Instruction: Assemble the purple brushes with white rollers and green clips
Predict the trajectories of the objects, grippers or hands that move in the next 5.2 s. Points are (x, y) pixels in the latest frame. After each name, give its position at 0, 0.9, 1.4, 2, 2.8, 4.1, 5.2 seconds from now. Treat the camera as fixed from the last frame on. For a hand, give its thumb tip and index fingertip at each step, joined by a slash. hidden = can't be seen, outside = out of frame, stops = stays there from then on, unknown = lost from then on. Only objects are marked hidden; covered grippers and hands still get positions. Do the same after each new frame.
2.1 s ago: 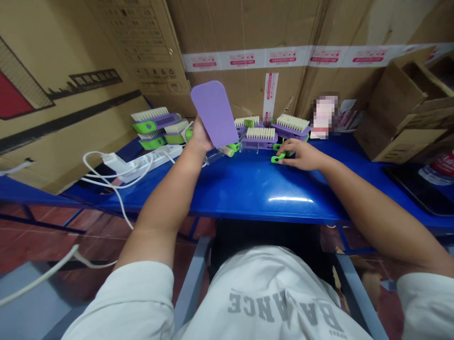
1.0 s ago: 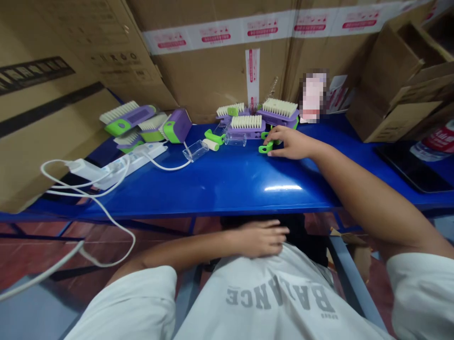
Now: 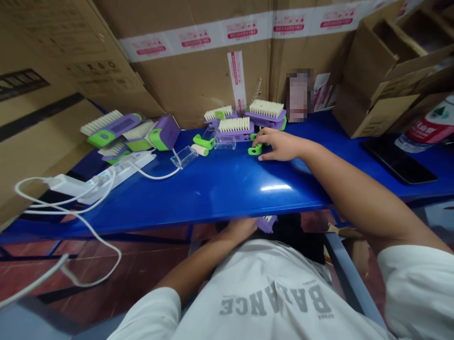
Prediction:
purple brush with white bristles: (266, 224) (237, 166) (231, 170) (218, 158) (229, 171) (237, 153) (246, 155)
green plastic clip: (255, 146) (258, 145) (258, 145) (258, 145) (270, 144) (273, 147) (270, 150)
left hand: (263, 226)/(269, 218) (230, 181)/(234, 160) (225, 182)/(241, 147) (221, 171)/(226, 149) (236, 140)/(226, 130) (238, 167)/(242, 140) (248, 168)/(248, 142)
right hand: (258, 162)/(251, 152) (289, 112)/(296, 104) (261, 139)/(260, 128) (267, 146)/(265, 132) (265, 157)/(262, 139) (265, 162)/(264, 144) (263, 168)/(257, 145)

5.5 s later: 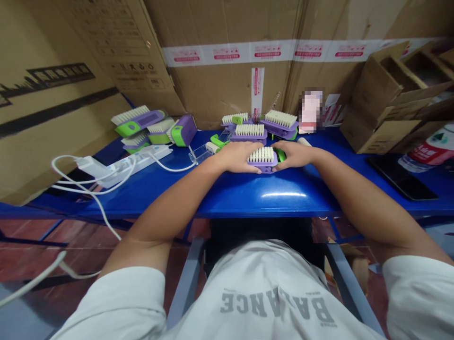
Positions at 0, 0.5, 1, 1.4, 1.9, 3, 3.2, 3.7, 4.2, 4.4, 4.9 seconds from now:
right hand: (271, 173)/(266, 152) (271, 173)/(266, 154) (271, 176)/(267, 156) (271, 176)/(267, 157) (267, 175)/(269, 159) (266, 172)/(267, 158) (265, 171)/(266, 157) (266, 171)/(265, 157) (277, 173)/(276, 160) stops

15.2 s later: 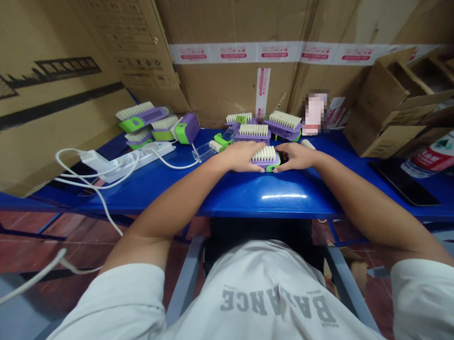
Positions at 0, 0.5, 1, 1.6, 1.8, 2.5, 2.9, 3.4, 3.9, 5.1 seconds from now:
purple brush with white bristles: (264, 158) (263, 158) (263, 157) (263, 157) (263, 157) (263, 157) (264, 157) (266, 158) (266, 167) (262, 165)
green plastic clip: (273, 164) (273, 164) (273, 165) (272, 165) (272, 165) (270, 168) (270, 167) (277, 165) hidden (245, 173)
left hand: (262, 171)/(266, 146) (262, 171)/(266, 146) (262, 171)/(265, 147) (262, 171)/(265, 146) (262, 171)/(265, 146) (262, 171)/(266, 148) (262, 172)/(266, 146) (255, 174)/(263, 142) (253, 161)/(278, 153) (231, 127)/(229, 123)
right hand: (272, 175)/(277, 161) (271, 174)/(276, 161) (271, 175)/(276, 161) (271, 174)/(276, 161) (271, 174)/(276, 161) (270, 174)/(275, 161) (271, 174)/(276, 161) (278, 171)/(278, 159) (282, 159)/(278, 150) (282, 152)/(280, 149)

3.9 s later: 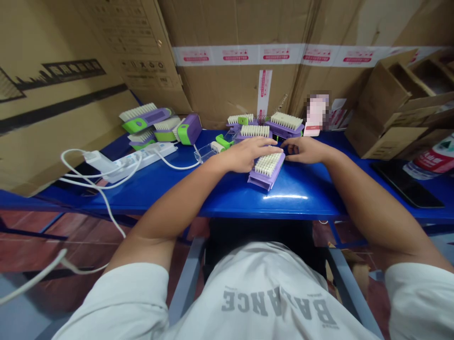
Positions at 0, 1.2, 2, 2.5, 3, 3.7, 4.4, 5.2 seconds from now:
purple brush with white bristles: (267, 168) (263, 166) (263, 166) (263, 166) (263, 166) (264, 165) (260, 164) (252, 159)
purple brush with white bristles: (285, 126) (285, 126) (285, 129) (293, 142) (293, 142) (302, 163) hidden (348, 162)
small green button: (243, 121) (243, 121) (243, 121) (259, 100) hidden hidden hidden (315, 156)
left hand: (254, 162)/(280, 153) (233, 128)/(230, 124) (247, 136)/(248, 136) (248, 137)/(248, 136) (257, 137)/(256, 134) (262, 176)/(270, 156) (257, 171)/(268, 150) (254, 169)/(260, 147)
right hand: (283, 160)/(279, 151) (283, 153)/(281, 150) (271, 113)/(272, 103) (261, 84)/(268, 64) unknown

